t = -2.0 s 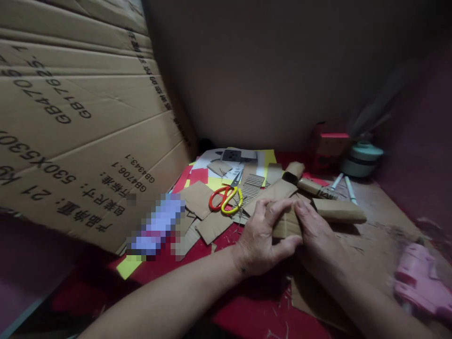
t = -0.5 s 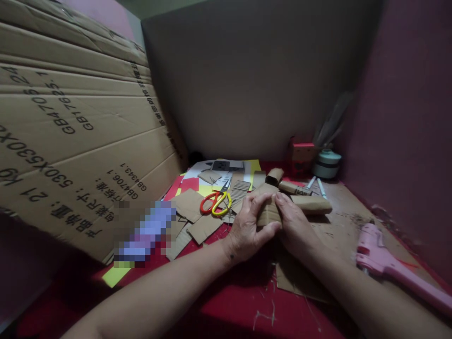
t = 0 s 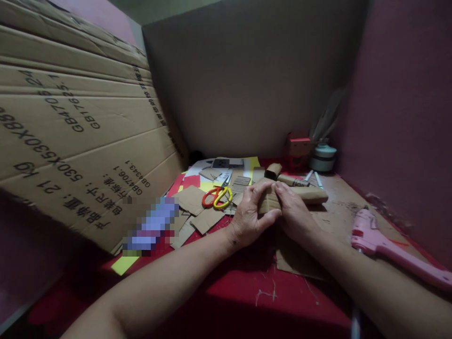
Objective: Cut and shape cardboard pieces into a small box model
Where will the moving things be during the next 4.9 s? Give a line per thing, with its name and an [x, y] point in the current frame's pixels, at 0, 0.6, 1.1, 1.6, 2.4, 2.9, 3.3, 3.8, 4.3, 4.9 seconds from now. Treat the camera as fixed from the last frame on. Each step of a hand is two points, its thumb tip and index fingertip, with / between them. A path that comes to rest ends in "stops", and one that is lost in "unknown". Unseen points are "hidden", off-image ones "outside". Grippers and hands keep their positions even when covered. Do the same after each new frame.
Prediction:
creased corrugated cardboard strip: [269, 199] [270, 195] [269, 190] [267, 191] [268, 196] [269, 194] [270, 195] [268, 192] [270, 192] [273, 182]
left hand: [278, 212]/[273, 185] [271, 205]/[270, 183] [264, 201]/[261, 177] [267, 205]/[266, 179] [270, 207]/[268, 181] [273, 207]/[270, 180] [274, 207]/[268, 180] [275, 212]/[271, 175] [278, 221]/[271, 176] [279, 228]/[263, 176]
right hand: [275, 183]/[268, 186] [278, 182]/[272, 181] [286, 173]/[266, 173] [276, 179]/[266, 172] [272, 182]/[265, 175] [275, 181]/[268, 175] [273, 181]/[270, 183] [275, 180]/[271, 184] [284, 178]/[280, 182] [297, 189]/[288, 182]

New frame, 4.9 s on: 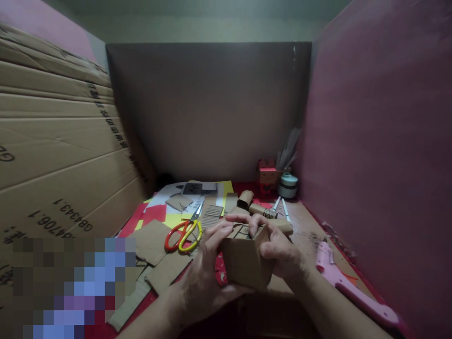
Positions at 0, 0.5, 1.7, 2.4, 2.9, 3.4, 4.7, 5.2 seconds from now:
creased corrugated cardboard strip: [242, 235] [239, 228] [243, 225] [243, 225] [238, 224] [230, 220] [228, 219] [231, 239]
folded cardboard box body: [246, 263] [246, 245] [252, 243] [252, 242] [248, 242] [239, 237] [263, 308] [263, 308]
left hand: [248, 287]/[231, 230] [247, 260]/[235, 221] [247, 258]/[244, 219] [246, 249]/[242, 217] [239, 236]/[241, 220] [223, 217]/[228, 245] [215, 218]/[231, 223] [218, 257]/[237, 249]
right hand: [263, 251]/[255, 236] [255, 224]/[247, 221] [252, 215]/[243, 217] [253, 215]/[243, 217] [249, 217]/[242, 218] [239, 231]/[238, 211] [245, 221]/[244, 213] [249, 216]/[243, 222]

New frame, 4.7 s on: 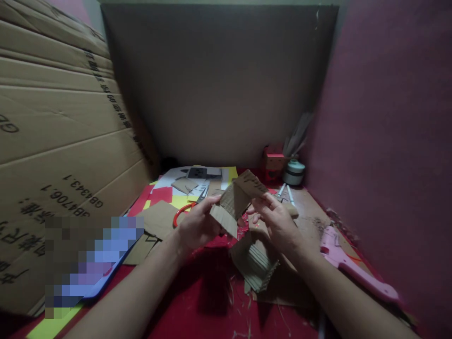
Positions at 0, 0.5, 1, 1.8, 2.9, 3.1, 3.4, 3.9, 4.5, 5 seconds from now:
scissors with red and yellow handles: [192, 206] [192, 206] [192, 206] [198, 209] [215, 225] [220, 229] stops
creased corrugated cardboard strip: [237, 200] [241, 218] [240, 217] [234, 216] [241, 210] stops
left hand: [223, 198]/[240, 203] [228, 233]/[246, 227] [233, 233]/[245, 226] [196, 224]/[192, 216] unknown
right hand: [253, 202]/[252, 195] [259, 197]/[252, 203] [259, 196]/[260, 194] [262, 187]/[258, 188] [262, 192]/[257, 188] [260, 194]/[255, 191] [260, 194]/[256, 192] [260, 193]/[255, 192] [259, 193]/[254, 192] [255, 193]/[251, 194]

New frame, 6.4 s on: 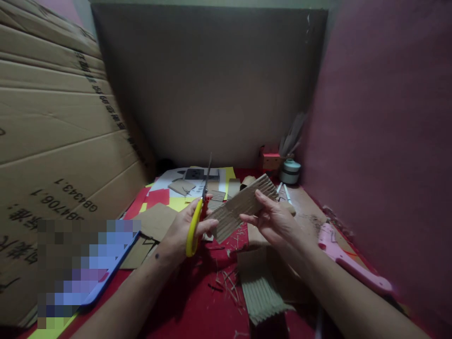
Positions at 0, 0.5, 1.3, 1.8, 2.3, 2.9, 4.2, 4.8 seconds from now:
scissors with red and yellow handles: [201, 206] [193, 206] [193, 205] [188, 206] [188, 208] [190, 208] [189, 209] [193, 211]
creased corrugated cardboard strip: [242, 207] [241, 207] [240, 206] [236, 203] [236, 202] [239, 199] [241, 212] [241, 218]
left hand: [221, 220]/[214, 199] [214, 218]/[208, 195] [212, 217]/[204, 194] [209, 216]/[201, 197] [210, 217]/[205, 198] [208, 213]/[206, 198] [207, 212]/[206, 199] [211, 216]/[209, 197]
right hand: [256, 192]/[254, 191] [259, 191]/[261, 190] [261, 189]/[259, 188] [254, 199]/[255, 194] [251, 196]/[247, 200] [256, 195]/[253, 198] [254, 196]/[250, 202] [251, 198]/[253, 206]

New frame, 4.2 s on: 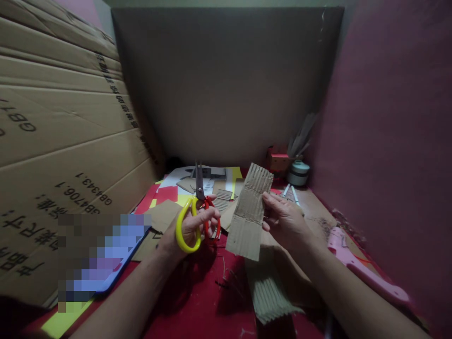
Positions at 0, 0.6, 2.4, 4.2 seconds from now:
scissors with red and yellow handles: [198, 205] [202, 208] [173, 203] [220, 222]
creased corrugated cardboard strip: [250, 211] [250, 217] [232, 204] [276, 184]
left hand: [216, 210]/[214, 197] [220, 213]/[217, 195] [199, 197]/[188, 187] [218, 229]/[226, 207]
right hand: [263, 195]/[259, 201] [260, 197]/[262, 206] [243, 225]/[240, 221] [265, 192]/[269, 187]

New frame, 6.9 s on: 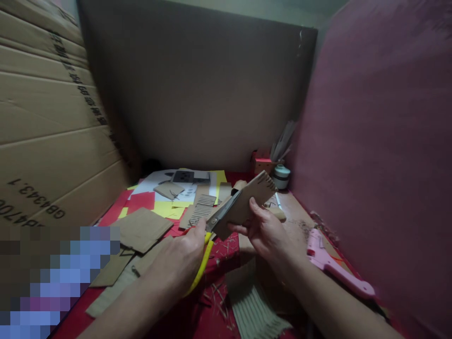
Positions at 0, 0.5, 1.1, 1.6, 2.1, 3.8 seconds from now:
scissors with red and yellow handles: [209, 233] [210, 232] [212, 228] [212, 228] [213, 226] [218, 220]
left hand: [197, 246]/[207, 223] [193, 247]/[205, 218] [199, 244]/[206, 210] [199, 243]/[209, 216] [203, 244]/[212, 219] [208, 243]/[220, 217]
right hand: [249, 199]/[244, 196] [246, 202]/[240, 199] [244, 203]/[240, 199] [245, 203]/[239, 200] [242, 206]/[235, 201] [240, 209]/[232, 206]

